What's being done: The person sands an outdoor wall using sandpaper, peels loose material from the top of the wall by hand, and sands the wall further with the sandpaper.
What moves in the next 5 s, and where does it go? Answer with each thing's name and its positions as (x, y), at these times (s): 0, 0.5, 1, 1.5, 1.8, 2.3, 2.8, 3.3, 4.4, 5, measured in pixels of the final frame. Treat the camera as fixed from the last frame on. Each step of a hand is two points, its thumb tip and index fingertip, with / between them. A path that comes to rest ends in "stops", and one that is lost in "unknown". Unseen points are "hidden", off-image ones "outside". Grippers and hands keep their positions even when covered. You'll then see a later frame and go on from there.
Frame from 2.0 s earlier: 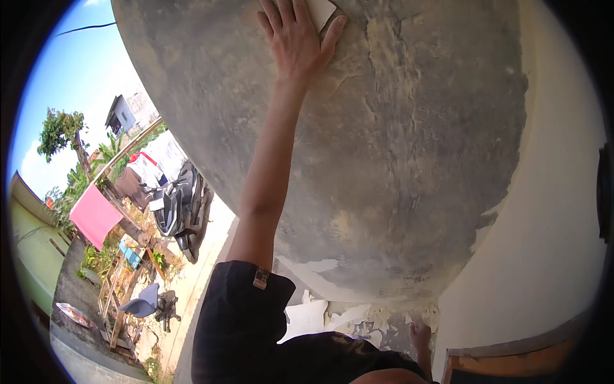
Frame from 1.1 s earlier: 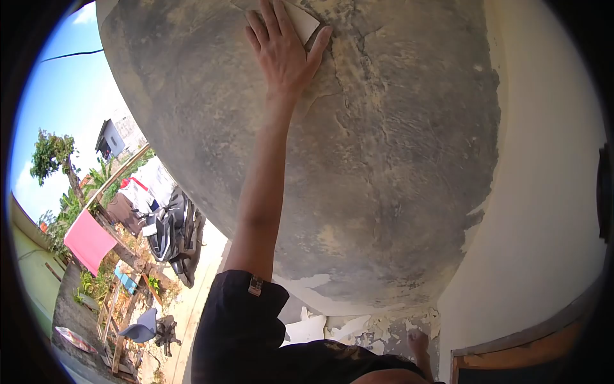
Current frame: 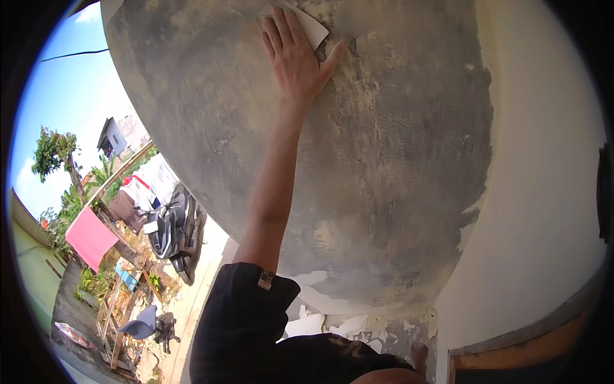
white sandpaper sheet: (302, 26) (328, 14) (336, 27) (350, 59) (337, 25) (332, 24) (356, 41) (366, 56) (380, 110) (381, 149)
left hand: (345, 51)/(289, 18) (367, 38)/outside (375, 55)/(325, 8) (384, 92)/(339, 43) (373, 50)/(322, 6) (368, 59)/(323, 13) (393, 68)/(345, 19) (395, 82)/(357, 34) (401, 145)/(376, 94) (398, 178)/(380, 133)
right hand: (413, 344)/(415, 344) (411, 345)/(414, 346) (418, 342)/(419, 340) (441, 337)/(443, 331) (439, 345)/(441, 339) (443, 340)/(445, 335) (434, 336)/(434, 331) stops

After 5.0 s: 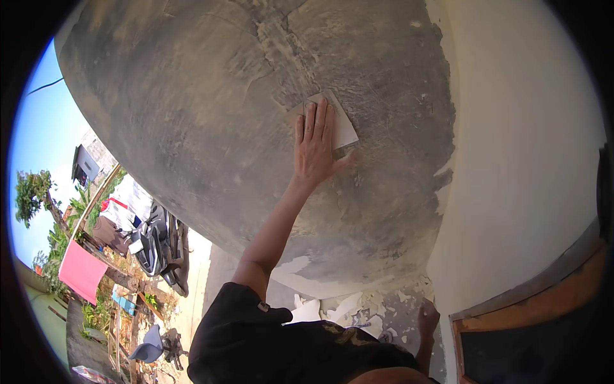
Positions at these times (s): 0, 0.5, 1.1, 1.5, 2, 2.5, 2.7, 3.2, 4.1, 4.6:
white sandpaper sheet: (332, 122) (320, 90) (322, 90) outside outside (322, 16) (344, 16) outside (422, 181) (426, 153)
left hand: (356, 149)/(327, 106) (349, 122)/(313, 74) (352, 121)/(313, 76) (355, 8)/outside (340, 2)/outside (347, 40)/outside (372, 26)/outside (381, 6)/outside (415, 209)/(435, 179) (429, 176)/(440, 145)
right hand: (425, 306)/(426, 301) (426, 307)/(427, 302) (423, 309)/(424, 304) (422, 303)/(423, 300) (420, 308)/(422, 304) (423, 312)/(425, 308) (427, 311)/(429, 307) (429, 314)/(431, 309) (432, 321)/(433, 318) (430, 316)/(432, 313)

